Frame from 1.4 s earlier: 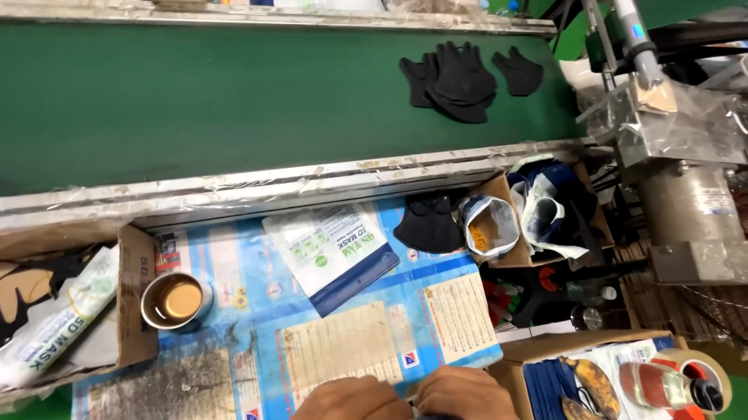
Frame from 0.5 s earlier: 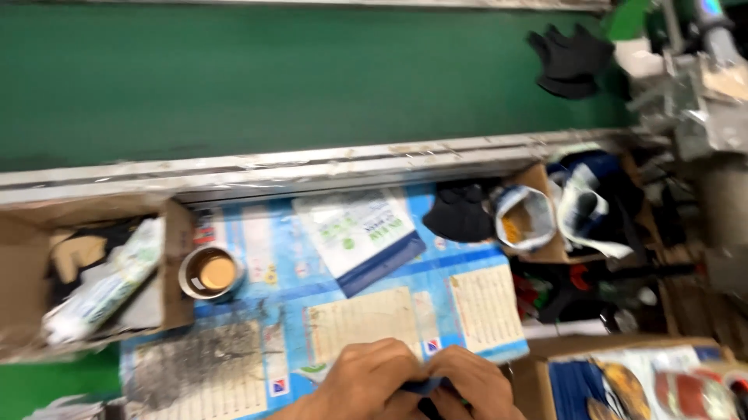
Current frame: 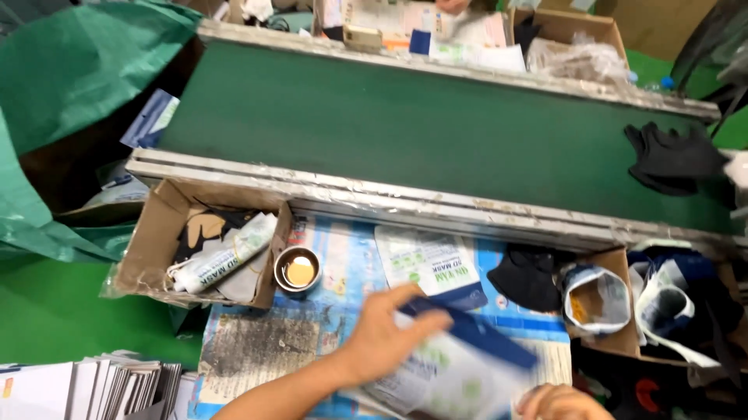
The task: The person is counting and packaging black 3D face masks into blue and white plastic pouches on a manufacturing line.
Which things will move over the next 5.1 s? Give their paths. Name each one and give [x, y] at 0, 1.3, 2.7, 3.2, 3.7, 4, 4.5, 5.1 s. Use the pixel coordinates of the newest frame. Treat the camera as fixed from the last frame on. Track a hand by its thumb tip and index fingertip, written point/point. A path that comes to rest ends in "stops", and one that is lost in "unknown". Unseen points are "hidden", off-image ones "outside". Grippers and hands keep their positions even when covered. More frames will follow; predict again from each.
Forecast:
blue and white mask pouch: [450, 367] [163, 113] hidden hidden hidden hidden hidden hidden
bunch of black face masks: [672, 157] [672, 157] [672, 157] [672, 157] [594, 126] [580, 124] [433, 294] [484, 358]
left hand: [444, 321]/[436, 308] [447, 332]/[440, 279] [416, 296]/[401, 263] [415, 294]/[401, 263] [413, 292]/[401, 265] [412, 290]/[400, 264] [420, 308]/[418, 289] [359, 318]/[412, 340]
right hand: outside/[552, 412] [521, 170]/[548, 151] [522, 173]/[550, 155] [519, 174]/[546, 155] [536, 157]/[582, 116] [563, 153]/[576, 130] [446, 333]/[450, 296] [467, 394]/[466, 350]

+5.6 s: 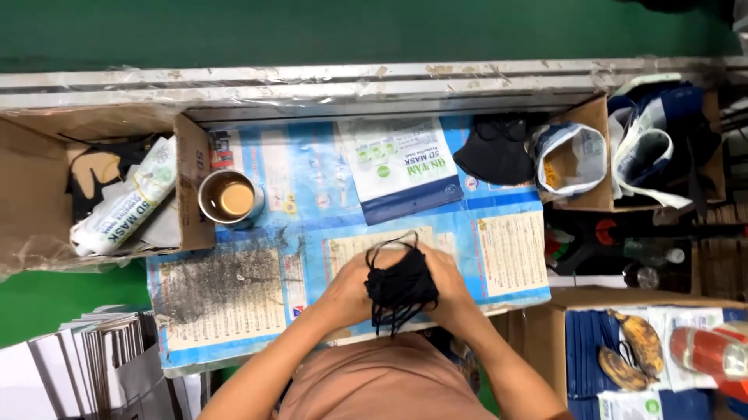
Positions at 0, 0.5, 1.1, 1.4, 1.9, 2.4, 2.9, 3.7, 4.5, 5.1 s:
blue and white mask pouch: [400, 169] [400, 169] [400, 169] [400, 169] [408, 161] [381, 155] [419, 146] [419, 253] [428, 290] [422, 300]
bunch of black face masks: [400, 286] [510, 262] [434, 311] [506, 249] [534, 277] [491, 244] [474, 210] hidden hidden hidden
left hand: [401, 293]/[411, 261] [362, 275]/[413, 298] [396, 307]/[423, 275] [399, 239]/[410, 217] [391, 215]/[397, 202] [385, 202]/[384, 196] [392, 172]/[393, 166] [442, 297]/[442, 279] [431, 281]/[422, 276] [417, 283]/[412, 273]
right hand: [411, 288]/[413, 241] [464, 310]/[453, 264] [420, 296]/[419, 250] [467, 277]/[465, 259] [433, 272]/[441, 259] [432, 260]/[438, 249] [432, 228]/[432, 214] [448, 283]/[443, 260] [430, 292]/[429, 277] [445, 302]/[442, 292]

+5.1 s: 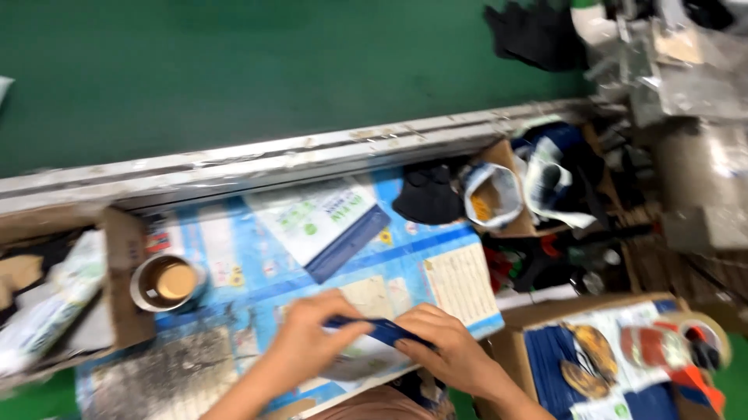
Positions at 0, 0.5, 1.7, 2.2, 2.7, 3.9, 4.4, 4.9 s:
blue and white mask pouch: [362, 348] [365, 354] outside stops
bunch of black face masks: [538, 35] [538, 35] [538, 35] [538, 35] [538, 35] [316, 269] [304, 322] [322, 330]
left hand: [368, 330]/[362, 322] [355, 309]/[347, 302] unknown
right hand: [397, 343]/[393, 334] [446, 316]/[444, 306] [370, 88]/[392, 66] [368, 96]/[385, 79] [371, 101]/[384, 76] [359, 308]/[370, 230] [332, 336]/[349, 260] [367, 339]/[359, 292]

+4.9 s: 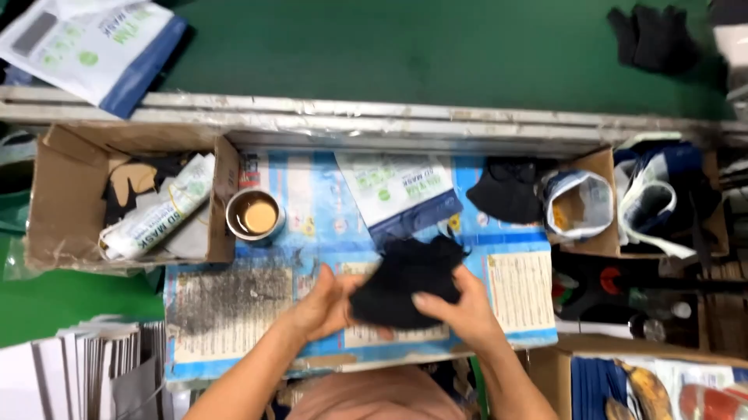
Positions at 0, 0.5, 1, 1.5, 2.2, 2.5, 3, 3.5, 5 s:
blue and white mask pouch: [400, 195] [400, 195] [400, 195] [396, 184] [386, 184] [400, 194] [407, 213] [391, 279] [376, 301]
bunch of black face masks: [407, 283] [408, 312] [441, 327] [487, 242] [532, 261] [493, 258] [458, 272] hidden hidden
left hand: [327, 263]/[391, 275] [386, 314]/[405, 281] [405, 318]/[432, 308] [410, 222]/[410, 217] [394, 213]/[398, 202] [409, 241]/[417, 227] [424, 260]/[424, 247] [439, 298]/[437, 289] [444, 309]/[439, 297]
right hand: [425, 308]/[423, 261] [406, 311]/[412, 270] [421, 321]/[407, 275] [452, 250]/[450, 240] [494, 267]/[490, 257] [460, 261]/[462, 241] [424, 285]/[428, 266] unknown

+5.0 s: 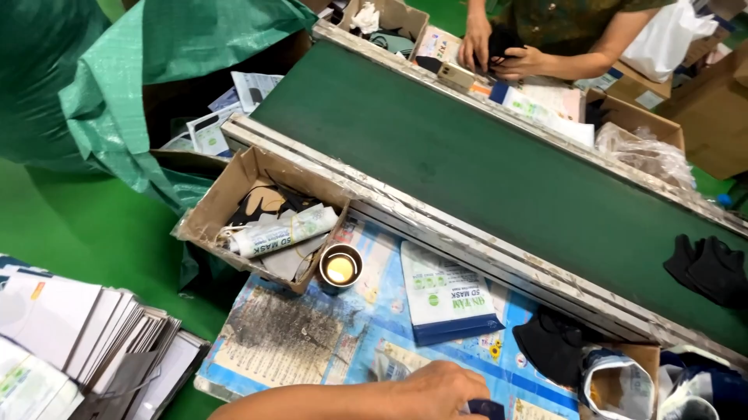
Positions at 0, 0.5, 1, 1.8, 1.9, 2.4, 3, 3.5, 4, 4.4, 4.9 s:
blue and white mask pouch: [427, 383] [466, 386] [313, 88] hidden hidden hidden hidden hidden hidden hidden hidden
bunch of black face masks: [708, 270] [708, 270] [708, 270] [708, 270] [708, 270] [708, 270] [708, 270] [665, 226] [531, 272] [430, 368] [440, 361]
left hand: outside/[474, 411] [475, 357]/[475, 345] [409, 258]/[411, 253] [442, 358]/[438, 316] [443, 358]/[442, 316] [433, 361]/[430, 307] [423, 343]/[415, 297] [420, 338]/[412, 296] [418, 328]/[411, 286] [407, 378]/[414, 338] [400, 344]/[418, 369]

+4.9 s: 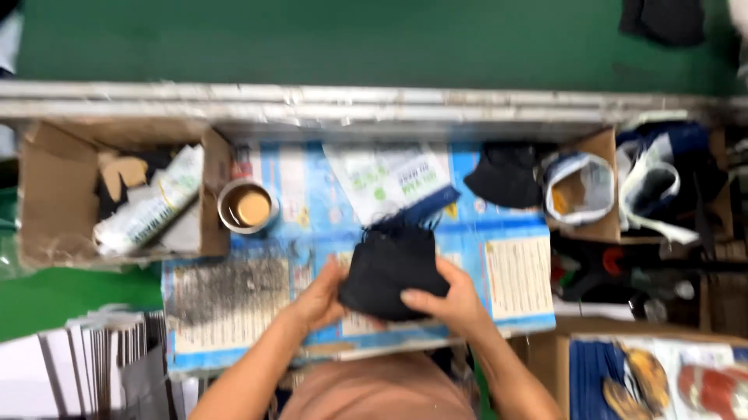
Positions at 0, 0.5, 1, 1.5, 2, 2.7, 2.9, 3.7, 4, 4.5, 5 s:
blue and white mask pouch: [392, 183] [392, 183] [392, 183] [390, 185] [409, 213] [386, 280] [379, 313] [411, 312] [409, 313] [414, 302] [413, 310]
bunch of black face masks: [393, 271] [411, 307] [433, 301] [475, 245] [459, 266] [469, 274] [465, 297] hidden hidden hidden hidden
left hand: [348, 269]/[381, 276] [393, 322]/[399, 295] [418, 278]/[422, 262] [406, 226]/[404, 220] [417, 240]/[414, 236] [434, 255]/[424, 217] [431, 280]/[421, 279] [423, 289]/[415, 289] [433, 290]/[431, 281] [430, 280]/[424, 274] [441, 305]/[437, 296]
right hand: [413, 304]/[410, 258] [409, 309]/[413, 270] [430, 310]/[431, 259] [442, 259]/[440, 244] [429, 269]/[427, 260] [450, 318]/[448, 292] [446, 338]/[443, 310] [452, 297]/[451, 275] [435, 296]/[433, 291] [440, 302]/[442, 299] [439, 307]/[442, 302]

